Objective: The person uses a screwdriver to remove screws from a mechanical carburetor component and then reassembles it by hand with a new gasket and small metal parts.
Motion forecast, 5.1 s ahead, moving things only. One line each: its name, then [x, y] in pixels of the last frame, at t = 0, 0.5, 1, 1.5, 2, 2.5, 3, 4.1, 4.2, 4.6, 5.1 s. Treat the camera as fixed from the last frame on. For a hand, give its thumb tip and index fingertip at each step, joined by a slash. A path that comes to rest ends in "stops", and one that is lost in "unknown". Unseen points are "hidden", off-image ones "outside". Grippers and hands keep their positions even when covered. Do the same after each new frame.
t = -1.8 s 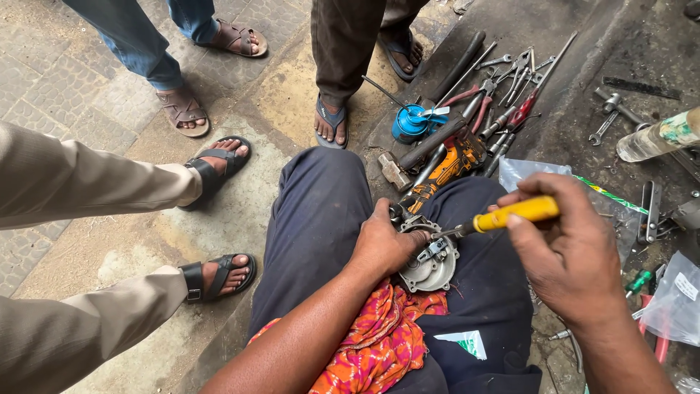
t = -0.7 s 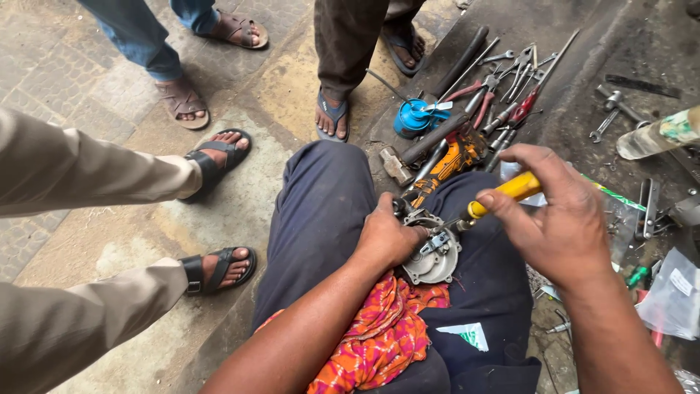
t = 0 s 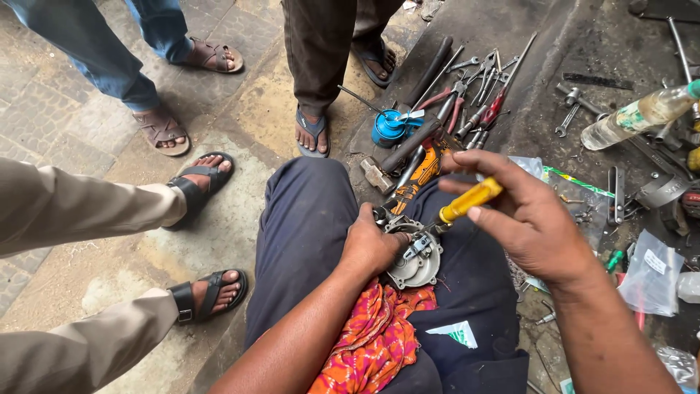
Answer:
yellow-handled screwdriver: [457, 207] [460, 201] [465, 206] [459, 207] [490, 262] [484, 296] [481, 298] [488, 283] [487, 284] [478, 285] [483, 292]
left hand: [408, 237]/[378, 214] [409, 237]/[378, 214] [411, 238]/[378, 215] [409, 237]/[378, 213] [411, 244]/[386, 207] [411, 255]/[393, 223] [407, 253]/[390, 226] [403, 255]/[411, 236] [402, 253]/[412, 236] [405, 248]/[415, 224] [400, 253]/[406, 237]
right hand: [453, 212]/[461, 155] [457, 201]/[470, 145] [456, 210]/[456, 161] [461, 209]/[456, 160] [500, 268]/[509, 240] [498, 311]/[488, 277] [477, 323]/[472, 286] [510, 316]/[465, 270] [511, 321]/[467, 274] [479, 297]/[474, 276] [502, 324]/[455, 276]

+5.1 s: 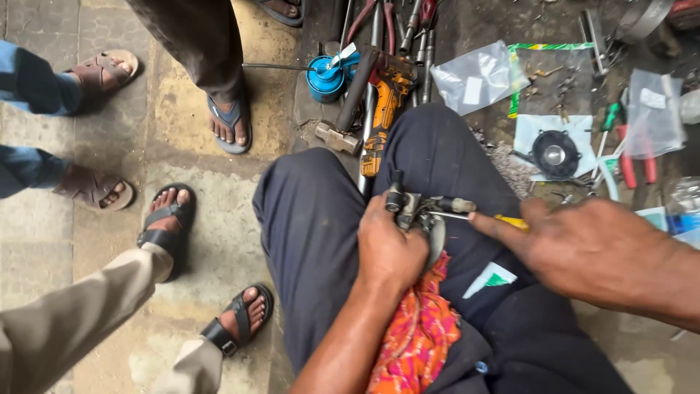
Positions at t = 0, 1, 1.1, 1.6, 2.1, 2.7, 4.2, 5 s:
yellow-handled screwdriver: [503, 221] [573, 274] [562, 280] hidden hidden hidden hidden hidden
round metal carburetor body: [423, 224] [403, 242] [403, 238] [424, 210] [432, 213] [448, 201] [458, 216] [458, 217]
black diaphragm gasket with green rim: [555, 154] [555, 154] [555, 154] [547, 143] [509, 246] [514, 230] [469, 188] [468, 195]
left hand: [406, 222]/[404, 201] [395, 232]/[392, 201] [397, 233]/[396, 206] [386, 195]/[398, 185] [356, 190]/[391, 181] [388, 187]/[400, 183] [452, 190]/[430, 198] [448, 194]/[425, 202]
right hand: [534, 245]/[469, 216] [562, 283]/[560, 244] [557, 282]/[553, 240] [556, 170]/[551, 151] [517, 244]/[529, 210] [525, 252]/[533, 226] [474, 202]/[481, 173] [482, 220]/[481, 192]

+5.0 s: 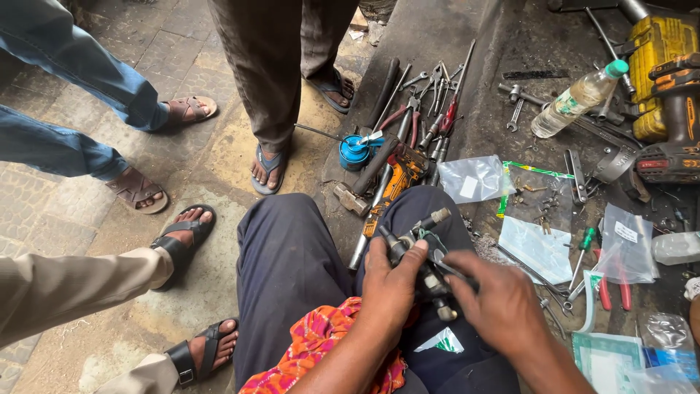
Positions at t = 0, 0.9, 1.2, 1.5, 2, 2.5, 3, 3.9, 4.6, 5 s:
round metal carburetor body: [424, 269] [388, 276] [393, 294] [386, 296] [387, 292] [370, 291] [389, 292] stops
black diaphragm gasket with green rim: [440, 258] [421, 260] [405, 274] [392, 274] [393, 272] [374, 275] [391, 276] stops
round metal cover with black back: [513, 319] [513, 319] [513, 319] [513, 319] [513, 319] [513, 319] [493, 330] [650, 358] [627, 342] [620, 339]
left hand: [418, 243]/[401, 251] [360, 255]/[376, 246] [386, 279]/[380, 248] [371, 284]/[350, 291] [379, 310]/[362, 259] [346, 304]/[347, 262] [347, 276]/[331, 238] [374, 282]/[372, 264] [592, 351]/[551, 309] [536, 299]/[541, 282]
right hand: [446, 281]/[450, 257] [481, 274]/[454, 258] [452, 259]/[425, 256] [446, 272]/[438, 248] [430, 297]/[426, 279] [441, 306]/[442, 289] [493, 344]/[509, 327] [645, 347]/[622, 335] [631, 333]/[601, 320] [627, 342]/[585, 324]

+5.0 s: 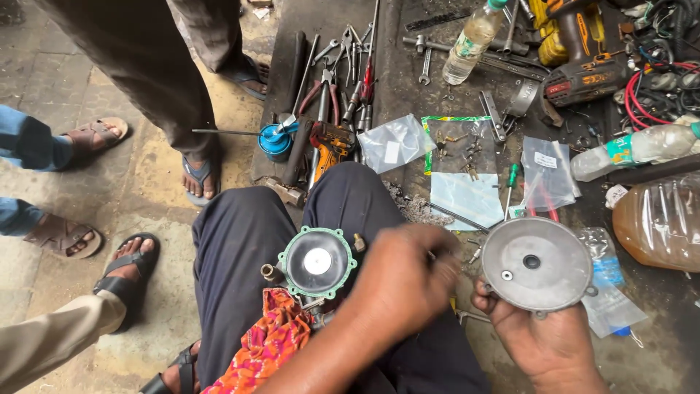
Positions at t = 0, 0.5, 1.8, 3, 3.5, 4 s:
round metal cover with black back: [535, 263] [526, 269] [549, 254] hidden hidden [340, 295]
left hand: [443, 253]/[446, 234] [480, 282]/[461, 285] [436, 367]/[433, 372] [147, 245]/[139, 240] unknown
right hand: [541, 264]/[506, 256] [543, 265]/[511, 252] [553, 253]/[527, 245] unknown

